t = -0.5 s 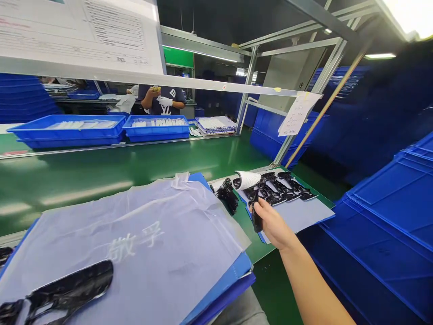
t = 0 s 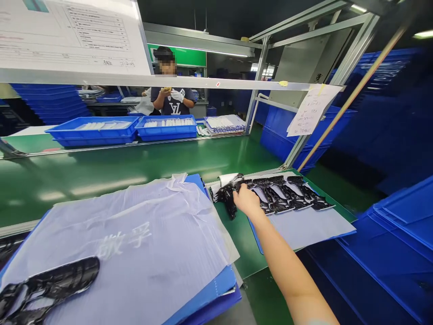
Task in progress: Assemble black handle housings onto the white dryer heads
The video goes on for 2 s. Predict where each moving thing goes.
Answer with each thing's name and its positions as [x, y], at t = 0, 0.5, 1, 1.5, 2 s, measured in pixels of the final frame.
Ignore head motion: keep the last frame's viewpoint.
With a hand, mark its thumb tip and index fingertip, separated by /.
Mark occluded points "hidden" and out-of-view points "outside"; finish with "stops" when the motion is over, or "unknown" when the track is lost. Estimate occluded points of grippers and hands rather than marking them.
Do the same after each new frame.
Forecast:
black and white housing half: [231, 184] [217, 189] hidden hidden hidden
black and white housing half: [58, 284] [58, 284] [41, 304] [94, 264] [150, 231]
black and white housing half: hidden outside outside outside [6, 307]
right hand: [234, 193]/[239, 189] [209, 183]/[220, 179] outside outside/[33, 299] [111, 269]/[141, 240]

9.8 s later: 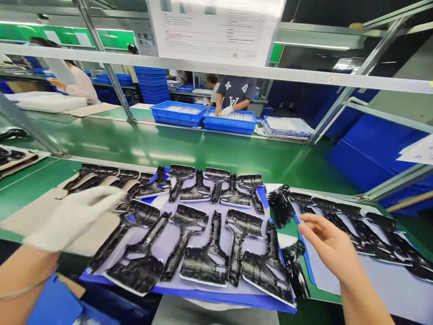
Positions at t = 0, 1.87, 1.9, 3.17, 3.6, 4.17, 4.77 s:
black and white housing half: [234, 194] [230, 283] [230, 285] [230, 288] [216, 260] [208, 272] [204, 277]
black and white housing half: [252, 187] [267, 280] [265, 281] [258, 284] [228, 256] [224, 265] [213, 269]
left hand: [122, 195]/[123, 197] [239, 277]/[221, 262] [240, 278]/[222, 264] [234, 278]/[212, 232] [225, 239]/[230, 236] [207, 242]/[221, 240] [206, 258]/[218, 247]
right hand: [299, 224]/[298, 218] [249, 266]/[237, 244] [249, 266]/[237, 244] [242, 303]/[227, 263] [246, 274]/[223, 305] [256, 308]/outside [237, 307]/outside

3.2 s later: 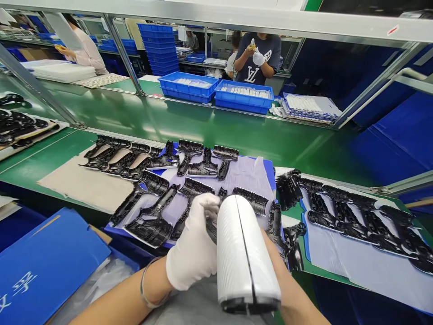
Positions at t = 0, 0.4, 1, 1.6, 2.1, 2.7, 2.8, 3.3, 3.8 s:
black and white housing half: [231, 253] [221, 229] [212, 237] [208, 241] [216, 219] [231, 226] [234, 227] [245, 249] [255, 267]
black and white housing half: [260, 253] [233, 226] [228, 233] [217, 235] [217, 208] [230, 207] [232, 206] [246, 223] [258, 241]
left hand: [236, 245]/[218, 204] [231, 211]/[235, 209] [213, 212]/[226, 212] [211, 225]/[223, 217] [216, 252]/[210, 194] [222, 263]/[209, 199] [223, 263]/[210, 199] [230, 279]/[223, 209] [240, 297]/[230, 219]
right hand: [243, 266]/[230, 233] [249, 243]/[224, 265] [256, 272]/[217, 285] [237, 269]/[222, 280] [248, 263]/[218, 258] [227, 268]/[229, 258] [227, 267]/[229, 264] [231, 261]/[221, 235] unknown

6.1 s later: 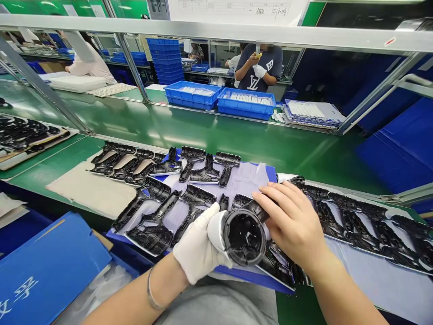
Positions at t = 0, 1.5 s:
black and white housing half: [237, 242] [265, 152]
black and white housing half: [244, 226] [267, 150]
right hand: [274, 208]/[250, 196] [265, 148]/[267, 146]

